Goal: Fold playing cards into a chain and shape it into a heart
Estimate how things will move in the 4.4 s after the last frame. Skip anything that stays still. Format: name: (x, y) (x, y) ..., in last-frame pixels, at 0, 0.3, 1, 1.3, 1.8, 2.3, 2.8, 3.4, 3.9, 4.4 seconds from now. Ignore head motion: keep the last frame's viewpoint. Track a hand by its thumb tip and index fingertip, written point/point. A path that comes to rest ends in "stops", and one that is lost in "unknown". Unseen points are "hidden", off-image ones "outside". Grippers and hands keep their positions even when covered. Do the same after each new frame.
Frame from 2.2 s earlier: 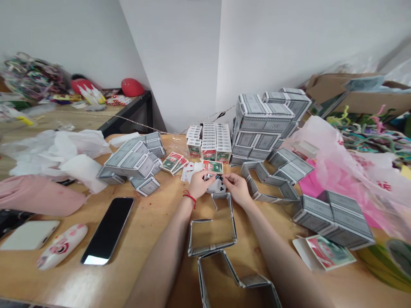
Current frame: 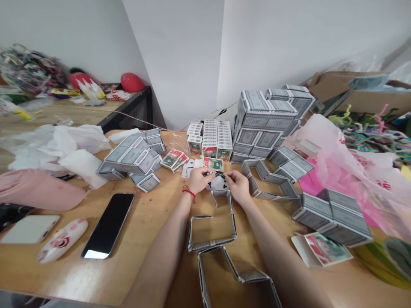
black clubs playing cards: (218, 181) (218, 182) (220, 182) (220, 182) (221, 181) (218, 181) (217, 181) (222, 181) (223, 172) (219, 173)
right hand: (225, 178)/(223, 178) (227, 177)/(225, 178) (227, 175)/(226, 176) (226, 175)/(225, 175) (228, 174)/(226, 175) (226, 177)/(222, 175) (225, 177)/(221, 176) (232, 176)/(227, 175) (234, 172)/(232, 166) (227, 175)/(227, 173)

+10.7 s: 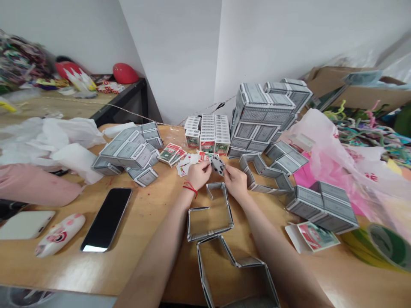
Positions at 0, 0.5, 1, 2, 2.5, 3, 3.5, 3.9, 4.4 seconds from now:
left hand: (211, 167)/(213, 169) (210, 164)/(211, 159) (209, 162)/(210, 159) (211, 168)/(214, 165) stops
right hand: (224, 171)/(220, 171) (221, 173)/(217, 172) (221, 174)/(215, 170) (226, 170)/(222, 167) (225, 169)/(221, 169) (224, 169)/(222, 170) (222, 170)/(226, 180) (222, 170)/(225, 179) (221, 170)/(222, 178)

